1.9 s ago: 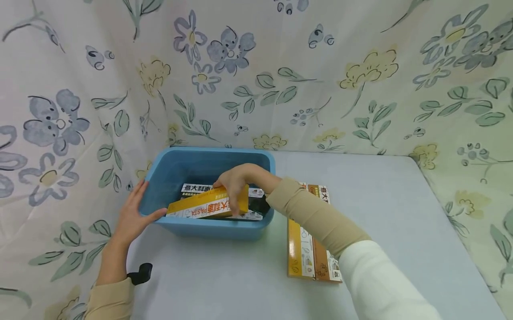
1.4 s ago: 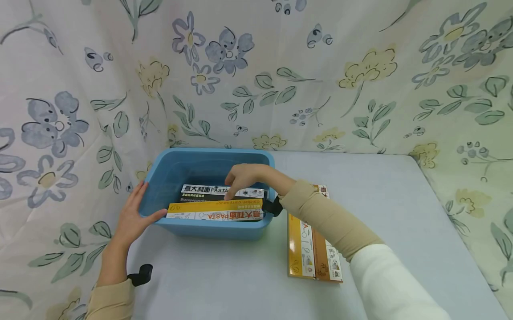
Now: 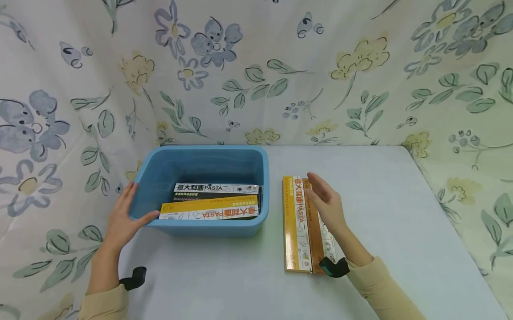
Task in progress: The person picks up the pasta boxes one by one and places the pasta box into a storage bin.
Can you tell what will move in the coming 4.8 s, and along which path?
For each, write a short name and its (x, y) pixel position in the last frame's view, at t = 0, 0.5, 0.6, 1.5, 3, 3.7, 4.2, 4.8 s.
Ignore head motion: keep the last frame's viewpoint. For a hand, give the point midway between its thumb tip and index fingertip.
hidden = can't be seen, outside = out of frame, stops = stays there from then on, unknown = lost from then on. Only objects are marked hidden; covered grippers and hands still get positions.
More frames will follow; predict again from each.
brown and white pasta box: (321, 226) (321, 226) (321, 226) (321, 222) (329, 217) (332, 208) (334, 200) (331, 190)
right hand: (308, 183) (329, 216) (331, 220) (327, 247) (340, 239) (344, 229) (348, 219) (349, 209)

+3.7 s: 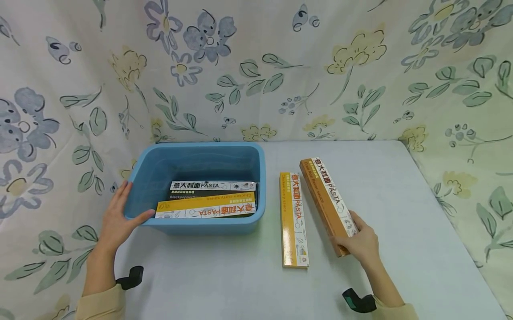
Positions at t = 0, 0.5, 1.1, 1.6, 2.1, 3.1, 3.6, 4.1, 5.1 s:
brown and white pasta box: (329, 205) (331, 197) (329, 188) (318, 185) (309, 182) (279, 181) (263, 181) (245, 173) (221, 175)
right hand: (341, 225) (346, 215) (346, 206) (336, 203) (329, 201) (302, 199) (285, 194) (267, 182) (233, 173)

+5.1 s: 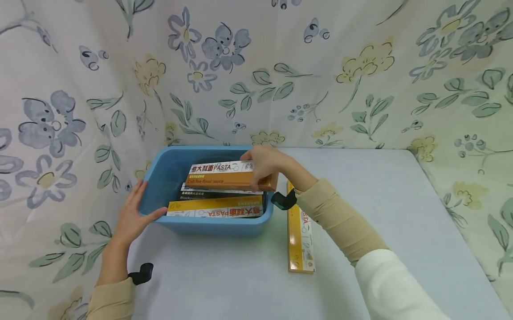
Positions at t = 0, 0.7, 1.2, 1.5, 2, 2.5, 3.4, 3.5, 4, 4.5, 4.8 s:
brown and white pasta box: (232, 176) (219, 183) (213, 184) (212, 184) (219, 186) stops
right hand: (244, 175) (224, 181) (220, 183) (225, 184) (221, 171) (240, 148) (297, 181) (302, 187) (313, 218) (304, 241) (301, 245)

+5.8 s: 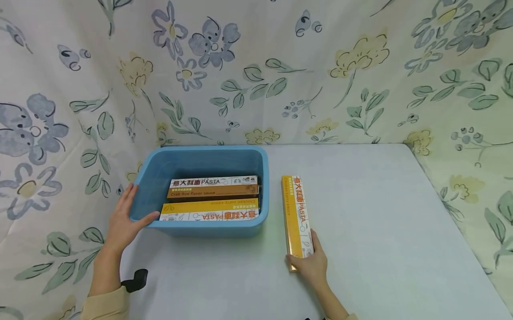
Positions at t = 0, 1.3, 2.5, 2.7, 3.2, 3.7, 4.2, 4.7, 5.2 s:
yellow and white pasta box: (297, 220) (307, 198) (288, 190) (280, 191) (266, 189) (256, 190) (241, 192) (222, 197) (213, 197)
right hand: (300, 244) (312, 224) (300, 222) (295, 221) (291, 213) (285, 208) (273, 202) (251, 199) (232, 195)

